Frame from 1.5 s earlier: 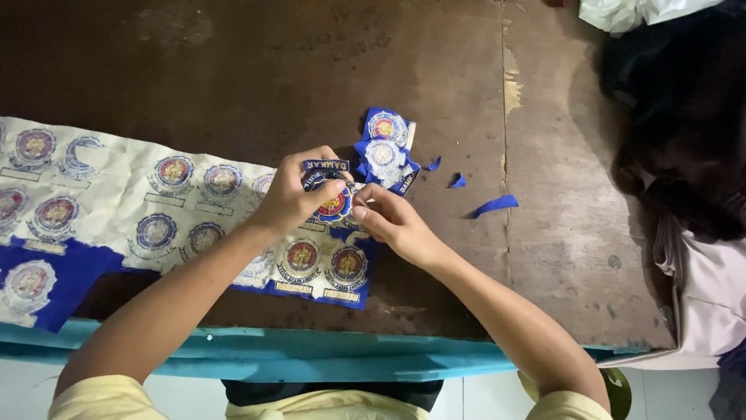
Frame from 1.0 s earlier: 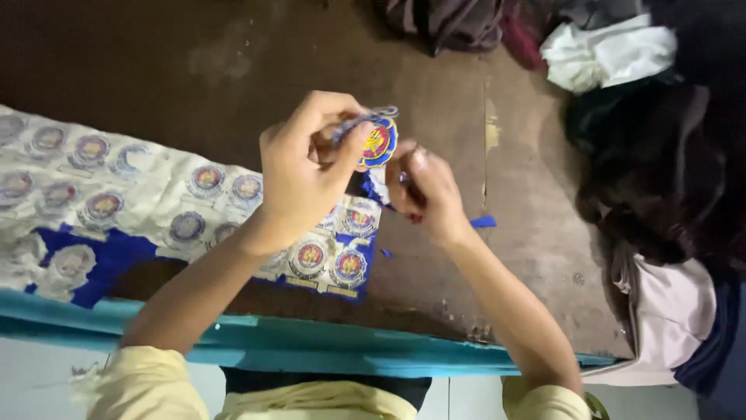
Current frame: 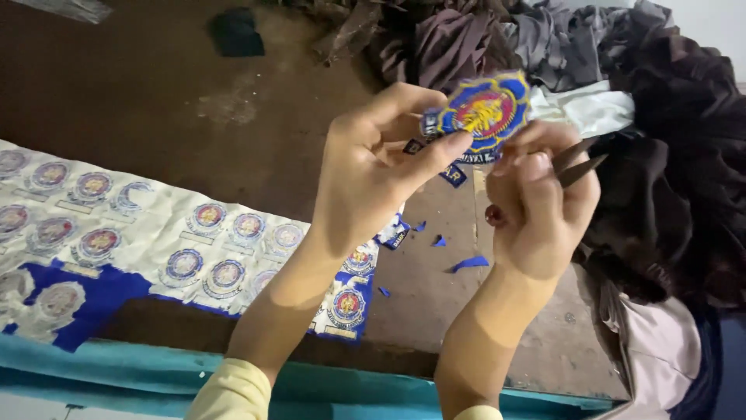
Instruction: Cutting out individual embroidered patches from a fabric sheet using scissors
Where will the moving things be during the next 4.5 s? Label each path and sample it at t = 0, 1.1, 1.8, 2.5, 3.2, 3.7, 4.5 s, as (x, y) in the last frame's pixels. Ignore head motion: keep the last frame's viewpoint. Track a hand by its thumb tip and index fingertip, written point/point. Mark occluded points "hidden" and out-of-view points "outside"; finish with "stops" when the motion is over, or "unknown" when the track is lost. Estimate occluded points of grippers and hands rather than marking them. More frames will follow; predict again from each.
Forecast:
blue, yellow and red embroidered patch: (483, 118) (431, 144) (423, 163) (419, 167) (416, 163) (420, 164) (430, 160)
small metal thread snips: (562, 171) (493, 171) (477, 174) (476, 175) (473, 175) (475, 176) (521, 178)
left hand: (465, 142)/(453, 117) (458, 145)/(451, 140) (450, 165)/(449, 151) (448, 160)/(444, 156) (443, 159)/(442, 155) (450, 161)/(445, 158) (457, 154)/(455, 140)
right hand: (529, 157)/(513, 146) (476, 186)/(489, 160) (469, 179)/(465, 183) (468, 182)/(461, 176) (462, 185)/(453, 178) (470, 182)/(456, 177) (525, 186)/(510, 128)

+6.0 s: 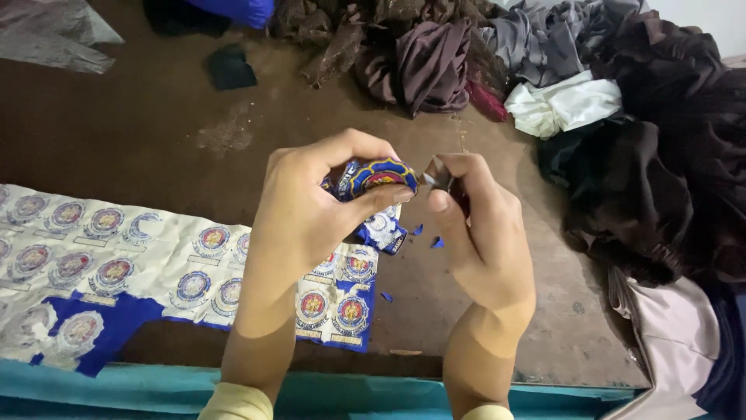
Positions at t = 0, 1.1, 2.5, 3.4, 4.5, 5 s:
small metal thread snips: (441, 180) (427, 184) (437, 174) (421, 184) (417, 180) (416, 176)
left hand: (414, 192)/(393, 166) (418, 196)/(403, 175) (400, 171)/(400, 169) (399, 185)/(403, 174) stops
right hand: (436, 193)/(435, 179) (423, 190)/(417, 193) (439, 182)/(429, 183) (419, 193)/(415, 185) (417, 186)/(411, 184) (411, 186)/(414, 183)

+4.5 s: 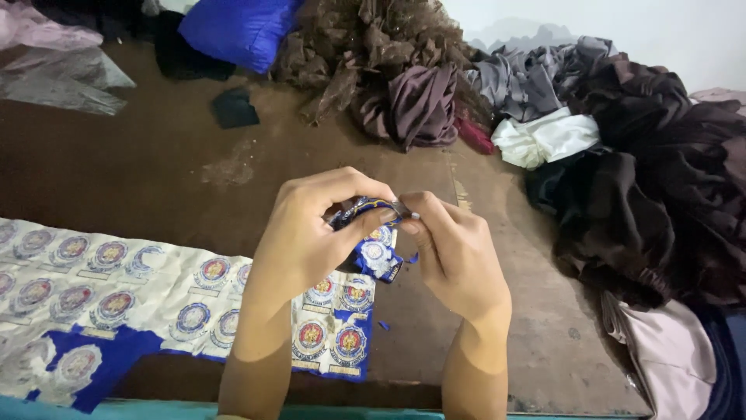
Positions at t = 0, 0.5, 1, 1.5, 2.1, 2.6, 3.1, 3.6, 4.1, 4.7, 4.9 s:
blue, yellow and red embroidered patch: (368, 211) (366, 209) (375, 209) (370, 204) (371, 204) (364, 194) stops
small metal thread snips: (408, 212) (408, 209) (414, 206) (418, 204) (414, 203) (422, 199) (412, 202) (411, 204) (409, 200) stops
left hand: (395, 211)/(394, 204) (392, 213)/(396, 201) (403, 213)/(401, 205) (392, 195)/(392, 191) (394, 199)/(394, 193) (381, 187)/(369, 171) (386, 196)/(383, 187) (387, 197)/(383, 187) (389, 195)/(379, 184) (388, 192)/(378, 181) (391, 189)/(380, 179)
right hand: (408, 218)/(403, 216) (403, 218)/(406, 215) (418, 211)/(413, 216) (416, 217)/(417, 212) (417, 212)/(411, 215) (419, 207)/(418, 205) (413, 211)/(409, 209) (411, 213)/(410, 211) (410, 209)/(408, 205) stops

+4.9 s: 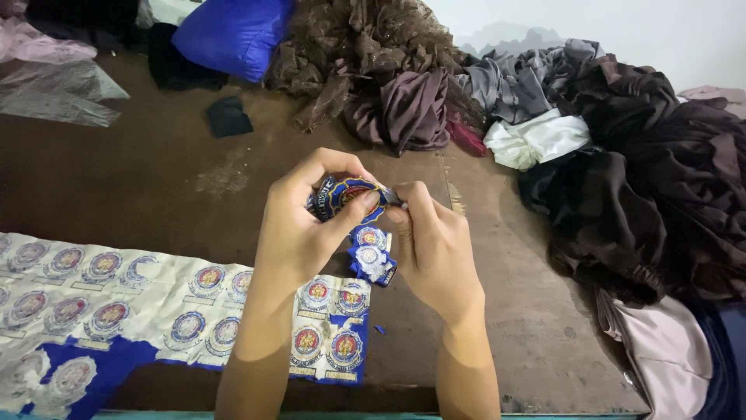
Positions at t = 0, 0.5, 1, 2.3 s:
blue, yellow and red embroidered patch: (351, 199) (351, 198) (359, 204) (456, 240)
small metal thread snips: (395, 199) (394, 201) (409, 188) (489, 217)
left hand: (375, 192)/(364, 183) (374, 193)/(367, 184) (380, 194)/(371, 186) (364, 219)/(362, 208)
right hand: (396, 209)/(396, 208) (394, 211)/(396, 208) (407, 195)/(411, 186) (465, 229)/(471, 232)

